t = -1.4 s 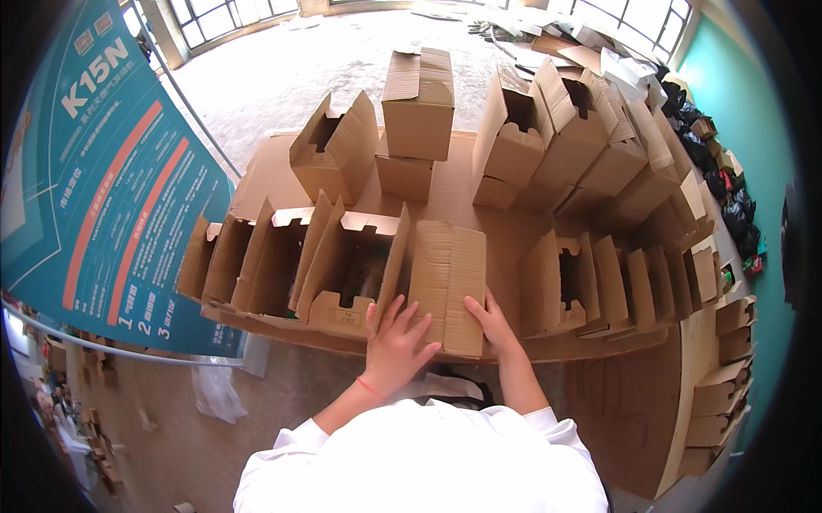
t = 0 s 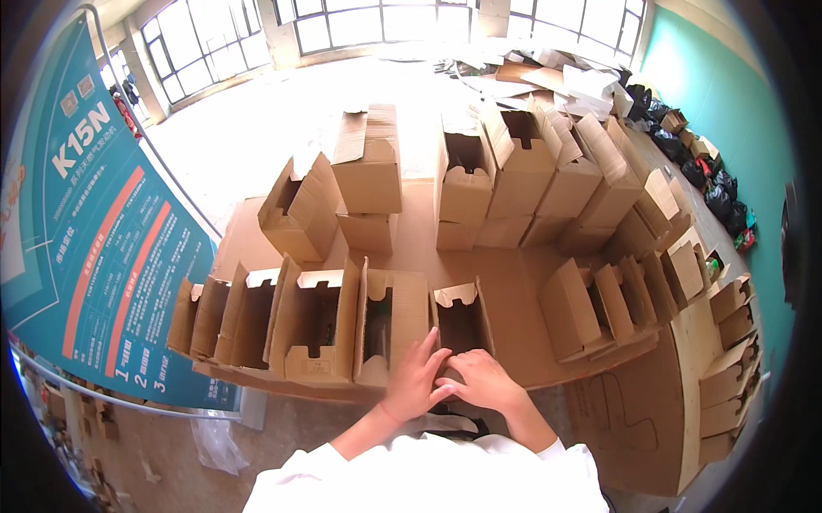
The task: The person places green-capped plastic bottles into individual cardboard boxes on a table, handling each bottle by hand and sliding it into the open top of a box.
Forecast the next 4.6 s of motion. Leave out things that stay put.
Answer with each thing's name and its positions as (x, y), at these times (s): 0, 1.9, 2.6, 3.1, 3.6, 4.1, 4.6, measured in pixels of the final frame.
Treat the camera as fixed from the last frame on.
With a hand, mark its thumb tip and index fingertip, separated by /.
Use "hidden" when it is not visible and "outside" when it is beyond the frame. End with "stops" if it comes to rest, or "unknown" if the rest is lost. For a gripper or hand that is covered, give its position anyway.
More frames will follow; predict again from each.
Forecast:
brown cardboard box: (461, 328) (467, 339) (468, 340) (468, 349) (465, 330) stops
brown cardboard box: (578, 310) (578, 310) (571, 305) (555, 306) stops
clear green-capped plastic bottle: hidden hidden (588, 292) (513, 324) (455, 337) (454, 331) hidden
right hand: (443, 380)/(453, 375) (587, 346)/(588, 344) (582, 316)/(595, 298) (537, 340)/(555, 296) (457, 373)/(459, 357) (471, 362)/(468, 320) (495, 336)/(504, 316)

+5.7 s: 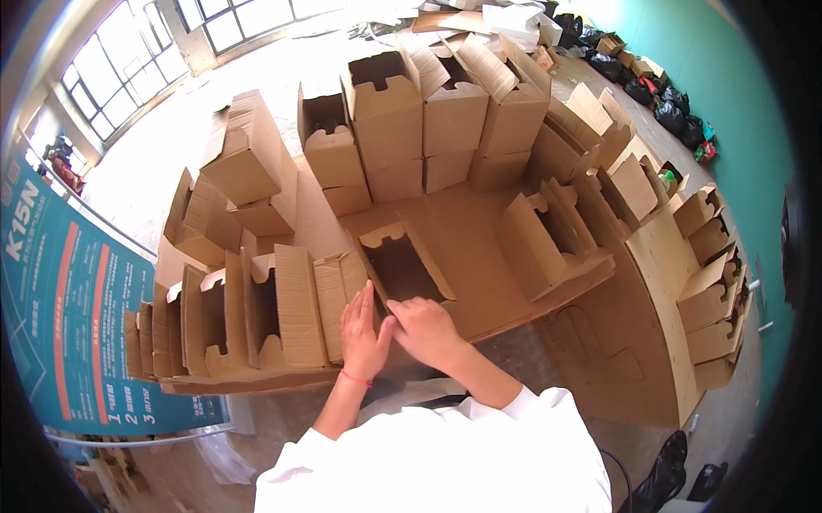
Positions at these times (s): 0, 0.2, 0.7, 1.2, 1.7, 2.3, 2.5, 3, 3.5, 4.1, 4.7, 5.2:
brown cardboard box: (405, 273) (413, 271) (401, 284) (377, 287) (372, 285) (375, 277) (379, 278) (386, 279) (387, 267) (401, 258) stops
brown cardboard box: (536, 244) (536, 244) (538, 242) (543, 240) (539, 240) (530, 248) (513, 265) (468, 207) stops
clear green-capped plastic bottle: hidden hidden hidden hidden hidden (566, 200) (555, 204) (443, 243) (402, 278) hidden hidden hidden
left hand: (390, 319)/(368, 286) (377, 317)/(368, 289) (396, 315)/(391, 313) (406, 318)/(397, 313) (409, 317)/(399, 314) (404, 317)/(396, 314) (402, 316)/(397, 315) (399, 319)/(394, 317) (402, 320)/(397, 312) (435, 310)/(413, 277) (427, 291)/(417, 268) (418, 303)/(396, 269)
right hand: (402, 318)/(404, 307) (517, 244)/(517, 228) (536, 239)/(539, 246) (540, 267)/(546, 257) (538, 274)/(537, 256) (550, 210)/(561, 181) (554, 208)/(563, 174) (480, 260)/(482, 207) (424, 310)/(414, 298) (439, 265)/(428, 232) (432, 280)/(425, 241) (428, 306)/(423, 260)

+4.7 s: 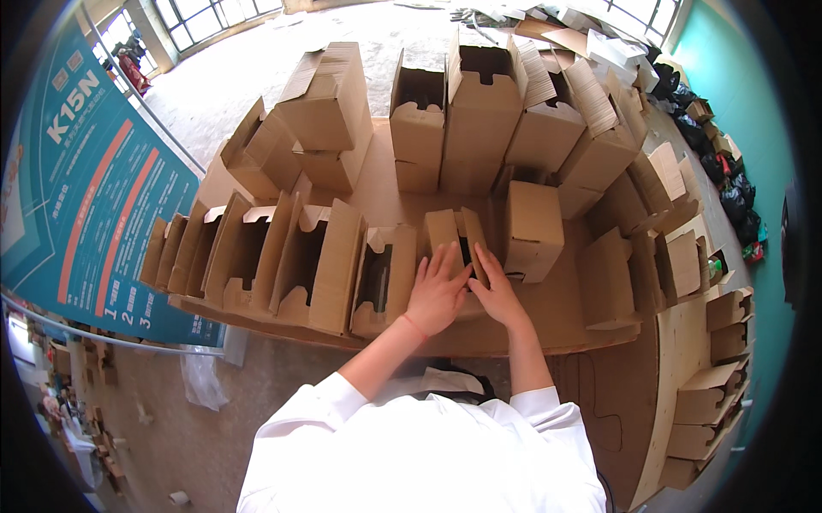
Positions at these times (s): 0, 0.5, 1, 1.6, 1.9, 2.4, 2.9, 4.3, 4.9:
brown cardboard box: (532, 230) (532, 230) (532, 230) (531, 253) (519, 274) (512, 271) (506, 272) (512, 285) (510, 285)
left hand: (464, 292)/(462, 266) (452, 301)/(443, 261) (474, 309)/(466, 267) (477, 302)/(467, 265) (478, 301)/(460, 256) (467, 283)/(457, 292) (458, 287)/(445, 293) (475, 309)/(461, 313) (474, 309)/(459, 313)
right hand: (472, 283)/(478, 244) (460, 307)/(471, 261) (470, 300)/(467, 272) (504, 235)/(530, 228) (477, 324)/(490, 318) (482, 309)/(488, 306) (489, 350)/(488, 336) (590, 296)/(597, 284) (594, 306)/(596, 290)

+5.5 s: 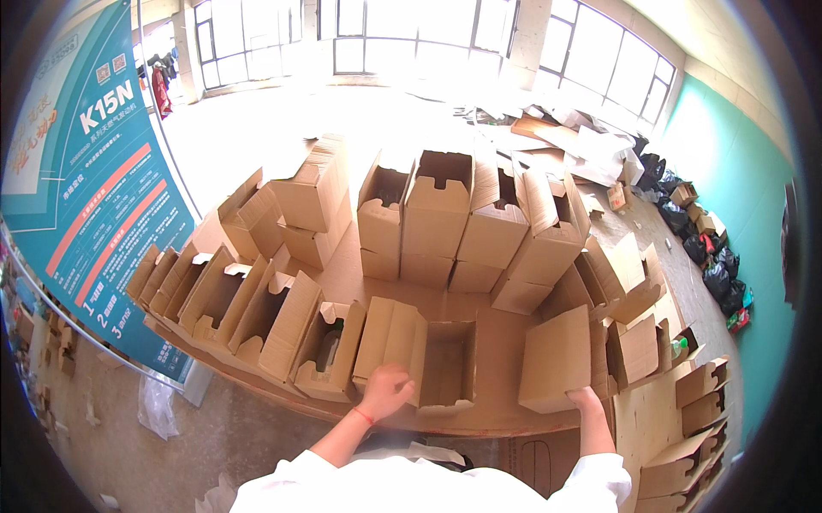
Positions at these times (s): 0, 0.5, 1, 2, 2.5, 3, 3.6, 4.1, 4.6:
brown cardboard box: (446, 366) (446, 365) (443, 367) (445, 362) (444, 362) (449, 355) (431, 346) stops
brown cardboard box: (559, 362) (553, 370) (515, 372) (515, 372) (515, 372) (515, 372) (515, 372) (516, 361) (490, 366)
clear green-capped plastic bottle: hidden (576, 360) (530, 348) (443, 362) (436, 358) hidden hidden hidden hidden
left hand: (411, 384)/(398, 386) (411, 384)/(399, 386) (406, 383)/(393, 387) (411, 385)/(401, 387) (413, 384)/(406, 381) (450, 401)/(452, 372) (458, 396)/(455, 360) (458, 396)/(455, 360) (471, 400)/(466, 350)
right hand: (549, 389)/(557, 365) (575, 366)/(580, 352) (555, 361)/(573, 342) (446, 398)/(449, 391) (443, 365)/(441, 319) (459, 359)/(460, 339) (449, 378)/(457, 351) (541, 387)/(542, 354) (520, 390)/(515, 368)

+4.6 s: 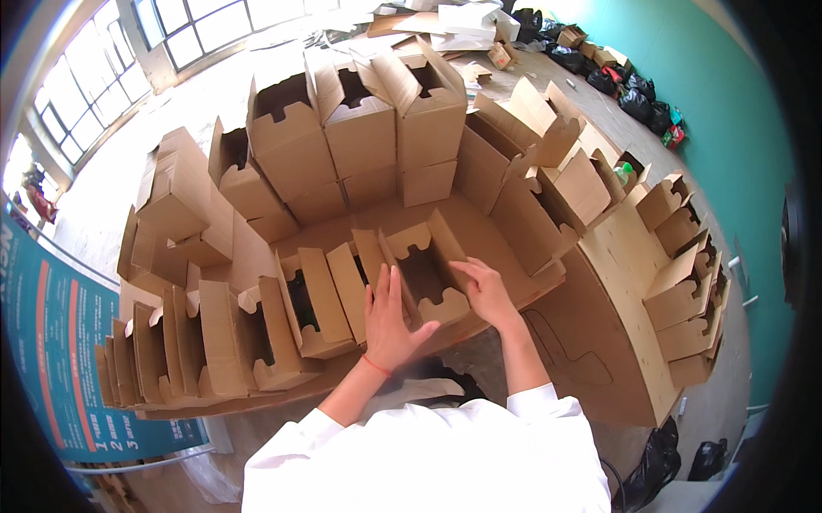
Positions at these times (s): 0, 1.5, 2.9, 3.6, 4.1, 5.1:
brown cardboard box: (534, 223) (535, 220) (542, 247) (567, 250) stops
clear green-capped plastic bottle: hidden hidden (550, 229) (471, 247) (418, 274) hidden
left hand: (427, 316)/(392, 269) (402, 308)/(393, 281) (405, 310)/(395, 283) (404, 310)/(395, 282) (405, 309)/(395, 281) (433, 319)/(413, 289)
right hand: (474, 281)/(457, 261) (527, 227)/(532, 226) (544, 227)/(547, 217) (502, 231)/(501, 210) (432, 307)/(428, 302) (435, 305)/(427, 278)

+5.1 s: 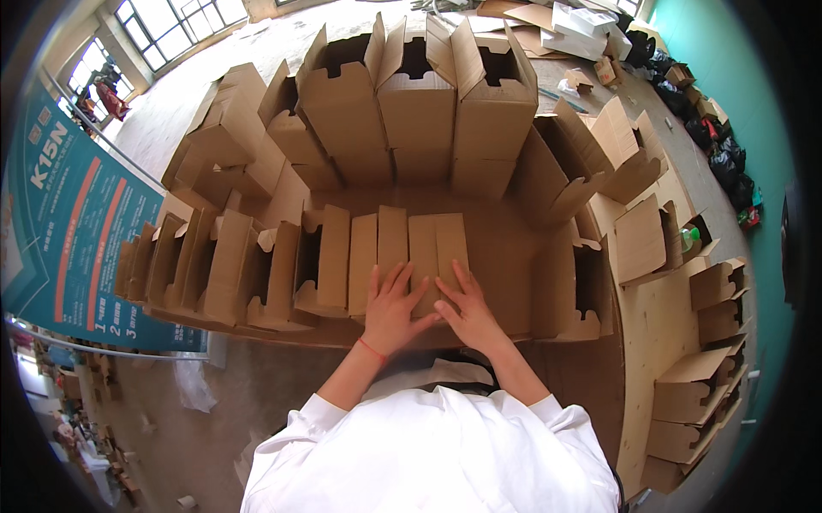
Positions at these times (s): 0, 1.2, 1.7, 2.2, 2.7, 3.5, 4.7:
brown cardboard box: (570, 281) (555, 270) (590, 272) (600, 271) (598, 273) (597, 270) (567, 271)
left hand: (434, 317)/(426, 281) (453, 301)/(446, 263) (453, 302)/(446, 264) (452, 301)/(446, 264) (417, 291)/(416, 262) (589, 296)/(572, 255) (559, 267)/(567, 227)
right hand: (441, 304)/(445, 274) (527, 291)/(535, 294) (585, 280)/(590, 284) (583, 270)/(597, 258) (526, 283)/(542, 259) (610, 294)/(614, 272) (585, 313)/(603, 268)

